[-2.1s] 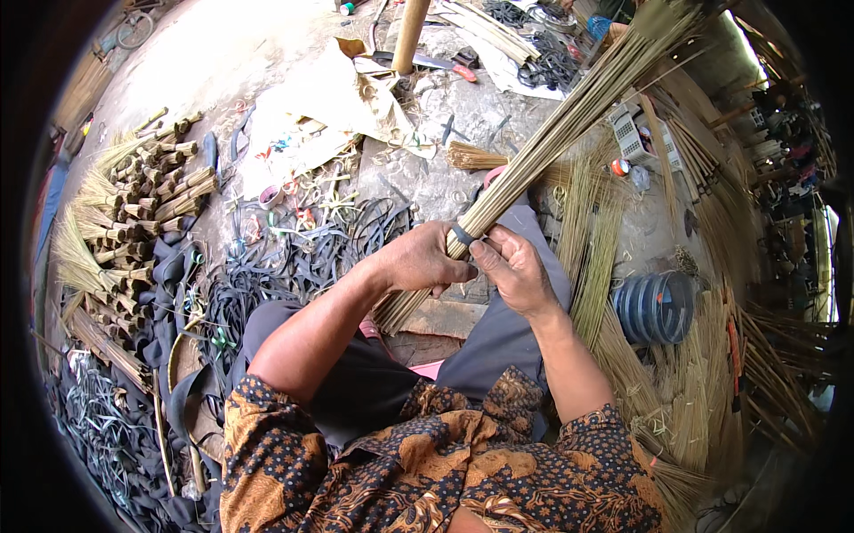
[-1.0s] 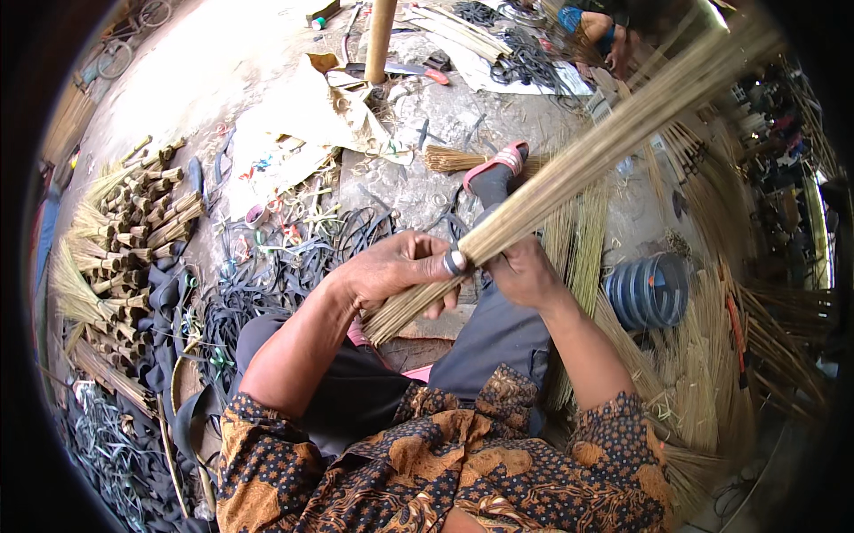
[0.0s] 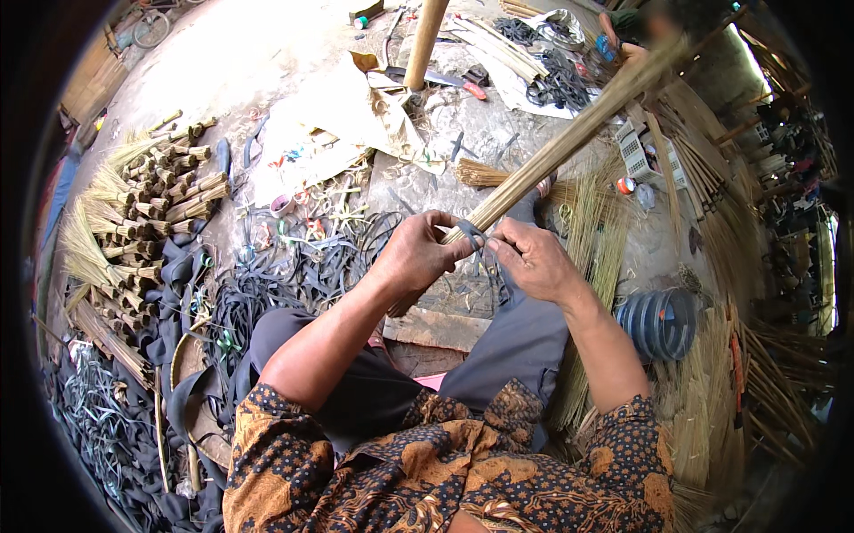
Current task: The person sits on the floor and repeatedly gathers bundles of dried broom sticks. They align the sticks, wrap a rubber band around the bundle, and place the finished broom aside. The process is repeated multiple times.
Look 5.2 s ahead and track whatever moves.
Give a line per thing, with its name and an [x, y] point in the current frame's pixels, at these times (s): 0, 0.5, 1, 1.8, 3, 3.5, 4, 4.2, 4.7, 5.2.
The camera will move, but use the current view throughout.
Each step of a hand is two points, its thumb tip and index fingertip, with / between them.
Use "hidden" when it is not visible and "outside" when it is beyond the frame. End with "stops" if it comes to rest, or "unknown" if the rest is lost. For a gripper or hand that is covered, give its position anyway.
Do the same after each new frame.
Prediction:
bundle of dried broom sticks: [534, 173] [492, 124] [506, 132] [471, 146] [436, 189] [427, 133] [51, 172] hidden hidden hidden
black rubber strip: [470, 232] [454, 193] [456, 199] [475, 274] hidden [431, 275] hidden hidden hidden hidden
bundle of greenish broom sticks: [582, 227] [582, 227] [582, 227] [582, 227] [582, 227] [582, 227] [582, 227] [582, 227] [582, 227] [581, 257]
left hand: [481, 244]/[461, 238] [459, 197]/[459, 198] [465, 205]/[463, 210] [519, 198]/[494, 214] [459, 290]/[447, 296] [445, 275]/[434, 265] unknown
right hand: [489, 245]/[499, 244] [468, 221]/[482, 211] [482, 208]/[494, 198] [446, 325]/[455, 323] [520, 318]/[515, 312] [525, 313]/[519, 311] [549, 303]/[540, 303] [583, 305]/[575, 296] [554, 323]/[571, 330] [546, 320]/[551, 323]

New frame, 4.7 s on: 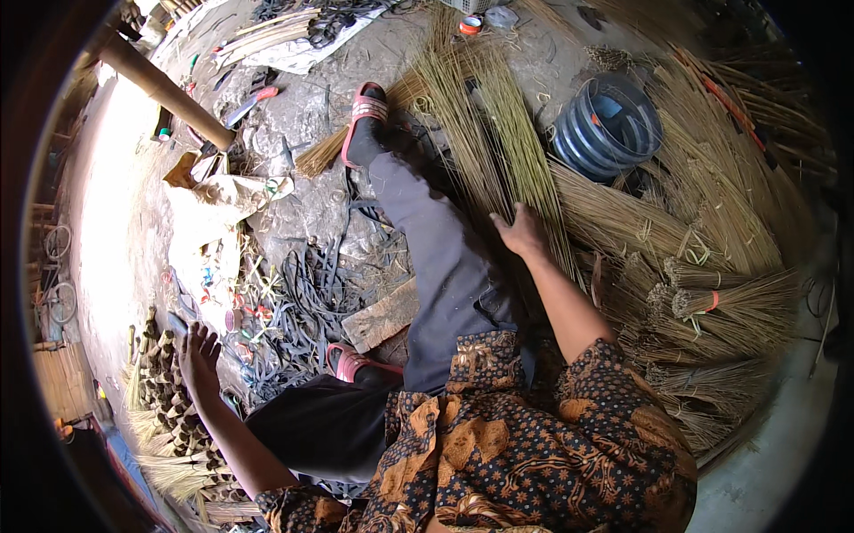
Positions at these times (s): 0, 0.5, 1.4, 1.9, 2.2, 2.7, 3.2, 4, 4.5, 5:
bundle of greenish broom sticks: [463, 133] [463, 137] [513, 139] [531, 159] [534, 160] [555, 141] [609, 124] [336, 138] [329, 180] [326, 178]
left hand: [188, 332]/[194, 322] [199, 344]/[202, 339] [206, 333]/[212, 331] [208, 335]/[214, 334] [209, 334]/[215, 333] [208, 332]/[214, 330] [213, 305]/[219, 297] [399, 278]/[388, 269] [391, 279]/[384, 256] [390, 271]/[381, 250]
right hand: [493, 216]/[520, 205] [492, 213]/[501, 210] [521, 192]/[528, 193] [548, 224]/[564, 224] [557, 224]/[569, 224] [565, 205]/[570, 209] [588, 165]/[593, 168] [263, 252]/[263, 245] [321, 281]/[309, 269] [316, 275]/[302, 260]

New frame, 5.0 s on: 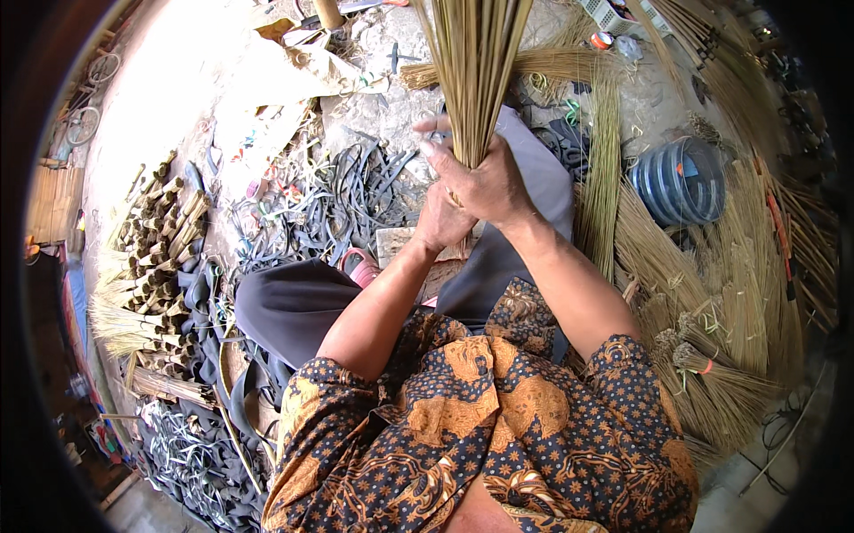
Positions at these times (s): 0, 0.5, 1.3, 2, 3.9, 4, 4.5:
bundle of greenish broom sticks: [475, 80] [477, 95] [484, 99] [458, 64] [539, 39] [531, 42] [509, 33]
left hand: [481, 192]/[480, 171] [477, 208]/[480, 188] [479, 215]/[477, 198] [454, 175]/[448, 159] [491, 205]/[477, 196] [490, 223]/[480, 213] [463, 202]/[450, 182]
right hand: [433, 151]/[424, 132] [439, 178]/[431, 171] [444, 188]/[441, 184] [404, 130]/[401, 121] [469, 108]/[455, 113] [471, 110]/[455, 115] [443, 103]/[428, 113]

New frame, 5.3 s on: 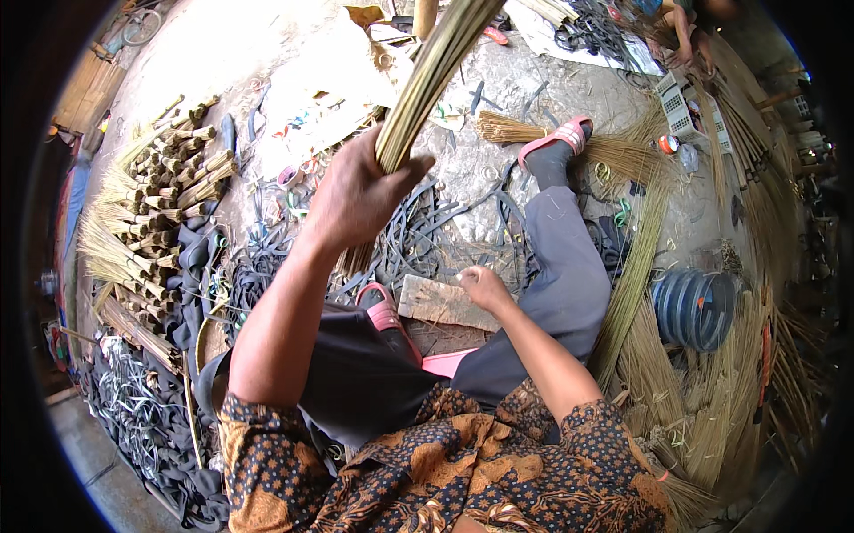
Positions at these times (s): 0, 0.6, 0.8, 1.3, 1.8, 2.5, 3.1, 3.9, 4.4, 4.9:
bundle of greenish broom sticks: [424, 87] [430, 109] [431, 119] [494, 124] [573, 151] [619, 252] [597, 185] [603, 191] [603, 186] [582, 183]
black rubber strip: hidden [454, 224] [453, 220] [492, 188] [480, 198] [512, 286] [481, 223] [495, 252] [499, 243] [498, 232]
left hand: [429, 161]/[404, 157] [386, 187]/[360, 180] [383, 190]/[361, 177] [422, 186]/[394, 178] [469, 197]/[453, 183] [515, 351]/[503, 339] [469, 243]/[465, 234] [504, 292]/[503, 275] [503, 296]/[494, 258] [489, 245]/[466, 230]
right hand: [455, 275]/[457, 275] [442, 227]/[439, 235] [442, 220]/[442, 227] [497, 215]/[484, 212] [488, 207]/[478, 218] [515, 262]/[509, 250] [473, 220]/[475, 229] [506, 270]/[491, 251] [507, 260]/[496, 250] [507, 263]/[501, 278]

